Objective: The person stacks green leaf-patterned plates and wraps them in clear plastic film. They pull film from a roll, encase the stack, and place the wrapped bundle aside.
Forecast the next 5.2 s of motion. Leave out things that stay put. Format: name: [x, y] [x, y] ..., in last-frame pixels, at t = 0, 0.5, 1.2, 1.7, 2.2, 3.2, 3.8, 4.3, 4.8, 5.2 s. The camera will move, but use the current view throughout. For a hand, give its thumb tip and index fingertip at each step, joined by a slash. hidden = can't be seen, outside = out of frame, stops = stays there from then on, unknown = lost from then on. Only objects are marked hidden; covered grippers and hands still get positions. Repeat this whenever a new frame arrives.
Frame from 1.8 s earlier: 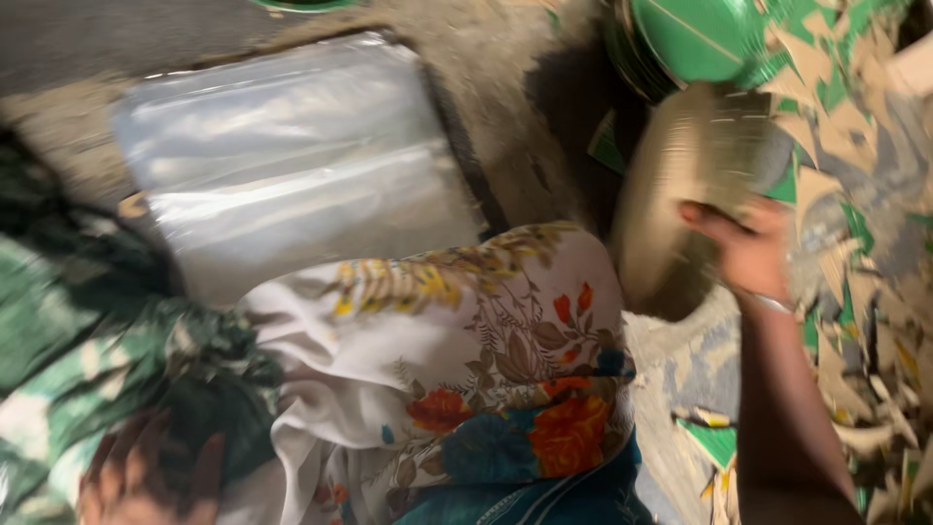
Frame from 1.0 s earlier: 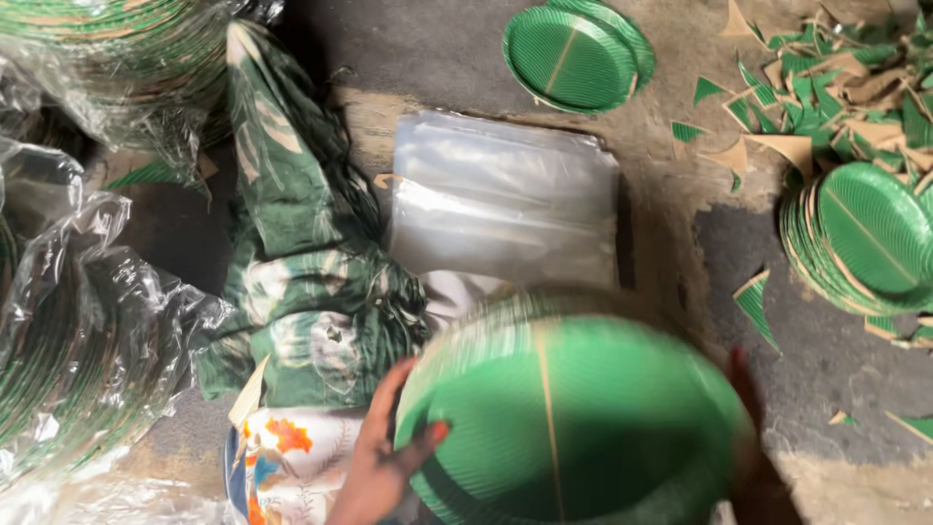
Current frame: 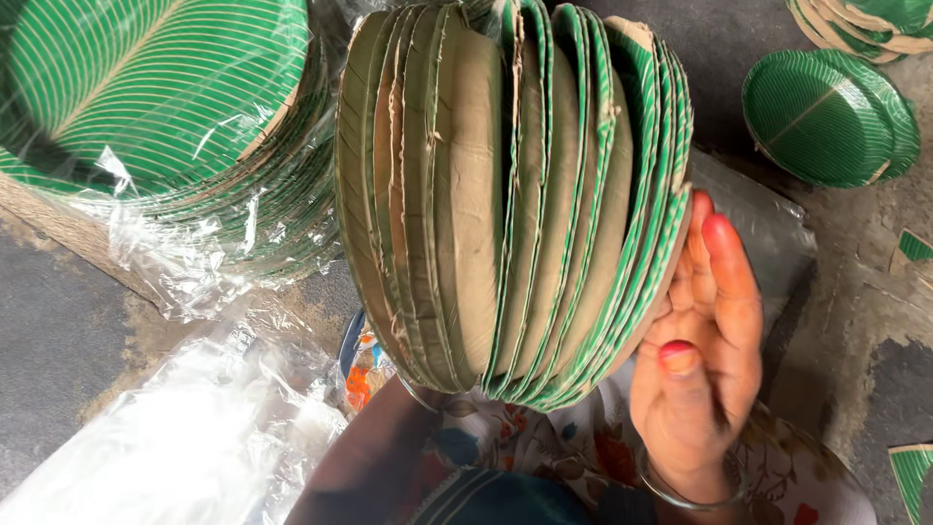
stack of green leaf-patterned plates: [510, 201] [545, 195] [594, 194] [611, 198] [619, 351] [547, 429] [541, 436] [545, 426] [542, 425] [548, 433]
clear plastic bag: [758, 241] [758, 241] [758, 241] [758, 241] [758, 241] [758, 241] [758, 241] [731, 265] [736, 277] [784, 296]
left hand: [460, 265]/[499, 257] [461, 261]/[504, 252] [492, 244]/[538, 243] [490, 246]/[523, 251] [501, 282]/[509, 273] [485, 347]/[505, 296] [482, 337]/[504, 289] [487, 331]/[508, 288] [483, 328]/[504, 289] [481, 345]/[503, 305]
right hand: [682, 356]/[713, 245] [621, 325]/[755, 252] [630, 324]/[646, 293] [572, 365]/[675, 318] [685, 512]/[725, 458] [669, 310]/[665, 304] [594, 316]/[604, 314] [613, 303]/[623, 302] [651, 288]/[658, 275] [696, 254]/[687, 260]

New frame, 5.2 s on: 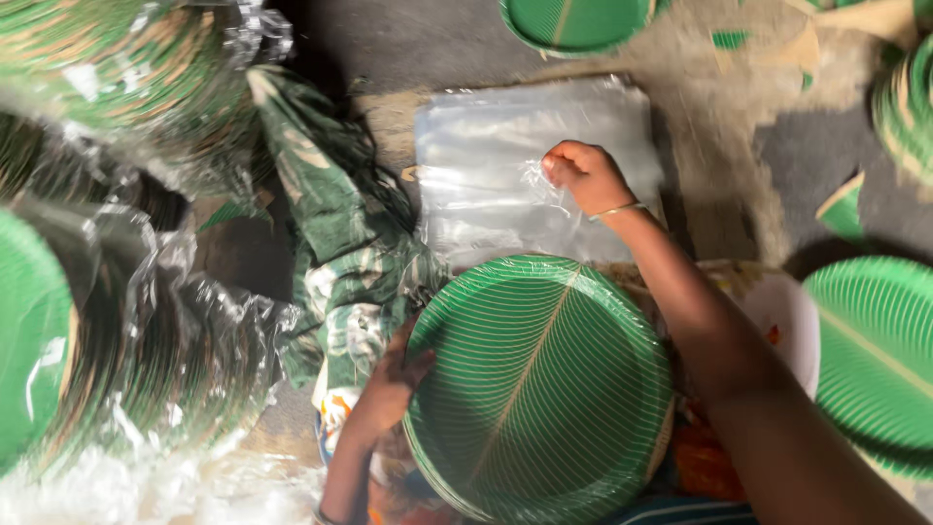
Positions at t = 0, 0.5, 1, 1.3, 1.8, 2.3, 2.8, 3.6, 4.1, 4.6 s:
stack of green leaf-patterned plates: [536, 391] [534, 385] [534, 385] [534, 385] [534, 385] [534, 385] [534, 385] [534, 385] [563, 377] [555, 368]
clear plastic bag: [525, 190] [383, 442] outside [259, 399] [256, 270] [385, 357] outside [346, 263] [339, 262] [145, 375]
left hand: [433, 361]/[429, 317] [438, 227]/[430, 212] [463, 248]/[453, 246] [311, 154]/[309, 153] [193, 218]/[190, 224] [381, 233]/[367, 229] [444, 228]/[435, 229] [324, 239]/[276, 207] [386, 316]/[397, 265] [356, 387]/[361, 377]
right hand: [550, 167]/[549, 176] [518, 158]/[509, 158] [455, 258]/[421, 239] [489, 273]/[464, 277] [567, 180]/[568, 142] [559, 142]/[554, 132] [473, 315]/[467, 291] [522, 195]/[502, 162] [552, 212]/[541, 182] [612, 257]/[596, 263]

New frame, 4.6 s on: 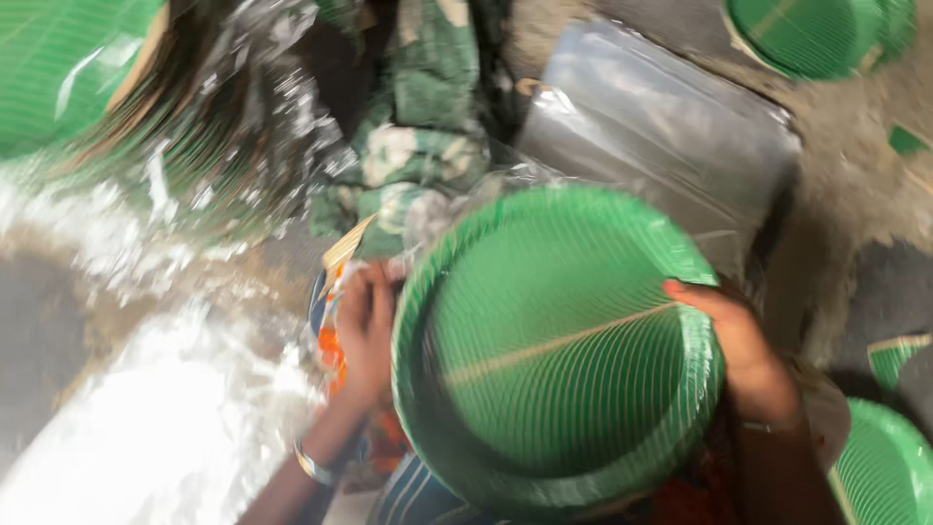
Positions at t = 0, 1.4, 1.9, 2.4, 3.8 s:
stack of green leaf-patterned plates: [554, 350] [487, 234] [270, 121] outside hidden
clear plastic bag: [488, 197] [478, 243] [281, 154] [48, 49] hidden
clear plastic sheet: hidden [508, 420] [508, 420] [508, 420] [533, 174]
left hand: [381, 272]/[391, 266] [304, 137]/[279, 204] unknown
right hand: [680, 284]/[658, 281] [659, 277]/[677, 270] unknown

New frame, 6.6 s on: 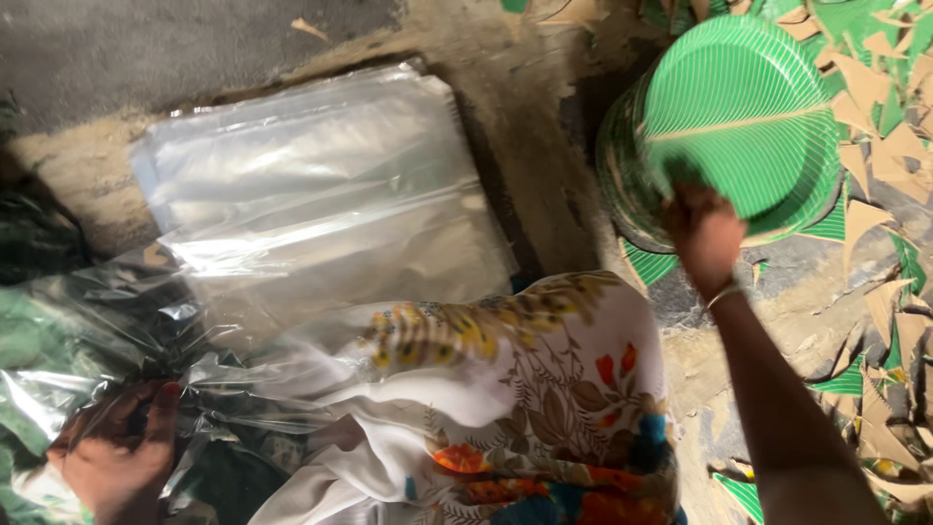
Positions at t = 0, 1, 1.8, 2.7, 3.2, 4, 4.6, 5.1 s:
clear plastic sheet: [168, 365] [169, 344] [225, 341] hidden hidden hidden hidden hidden
tall pile of green plates: [725, 139] [749, 189] [780, 320] hidden hidden hidden hidden hidden
stack of green plates with a torn scrap on its rim: hidden hidden hidden [641, 172] [169, 333] [121, 427] outside [117, 476]
left hand: [171, 395]/[157, 394] [182, 368]/[163, 370] [179, 367]/[174, 371] [423, 410]/[333, 326] [165, 438]/[214, 380] [142, 518]/[182, 446] outside/[176, 460] outside/[234, 473]
right hand: [678, 197]/[685, 182] [651, 222]/[671, 211] [845, 289]/[838, 303] [725, 313]/[731, 313] outside outside outside outside

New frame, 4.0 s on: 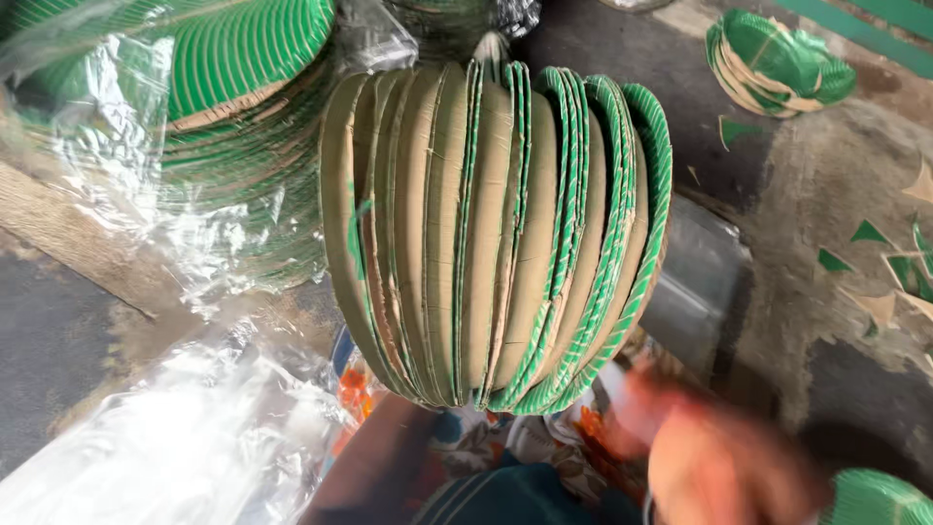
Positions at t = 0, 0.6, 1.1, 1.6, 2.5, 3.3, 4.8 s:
stack of green plates with a torn scrap on its rim: [496, 241] [485, 246] [452, 259] [414, 209] [436, 236] [455, 235] [503, 248]
left hand: [451, 282]/[489, 277] [443, 286]/[479, 280] [439, 320]/[468, 320] [431, 289]/[466, 280] [422, 283]/[458, 270] [426, 280]/[459, 265] [433, 278]/[462, 261]
right hand: [711, 416]/[777, 357] [675, 357]/[730, 273] outside unknown

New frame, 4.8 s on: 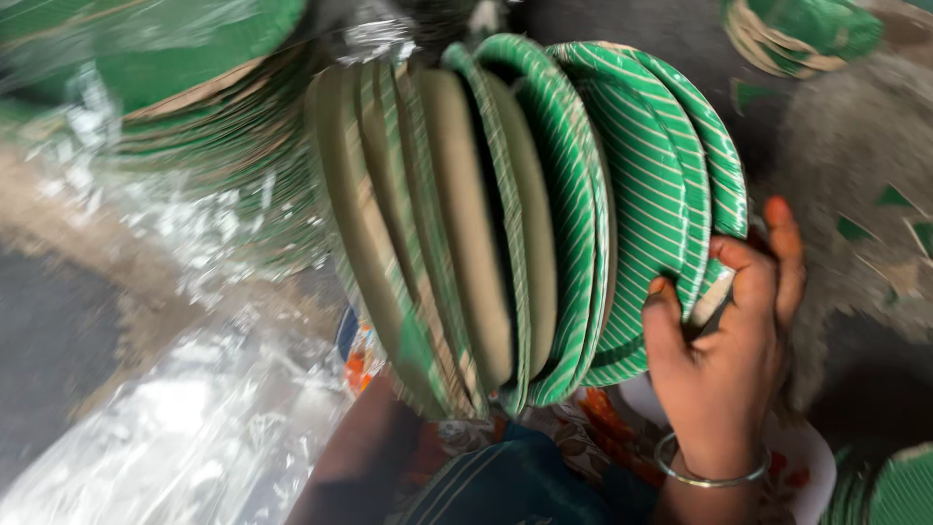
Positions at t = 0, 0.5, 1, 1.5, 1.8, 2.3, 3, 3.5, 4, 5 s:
stack of green plates with a torn scrap on its rim: [525, 226] [624, 381] [616, 321] [505, 194] [515, 206] [462, 213] [490, 218] [518, 218] [548, 217] [591, 222]
left hand: [453, 259]/[481, 241] [501, 311]/[515, 304] [523, 295]/[531, 286] [483, 262]/[513, 255] [483, 267]/[513, 259] [474, 275]/[504, 268] [468, 277]/[498, 270] [469, 270]/[499, 264] [476, 263]/[507, 258] unknown
right hand: [651, 285]/[707, 257] [884, 439]/[897, 413] outside [759, 309]/[757, 269] [681, 293]/[742, 230] [699, 307]/[703, 270] [686, 303]/[679, 286] [663, 295]/[673, 281] [657, 296]/[695, 271] [650, 309]/[688, 289]

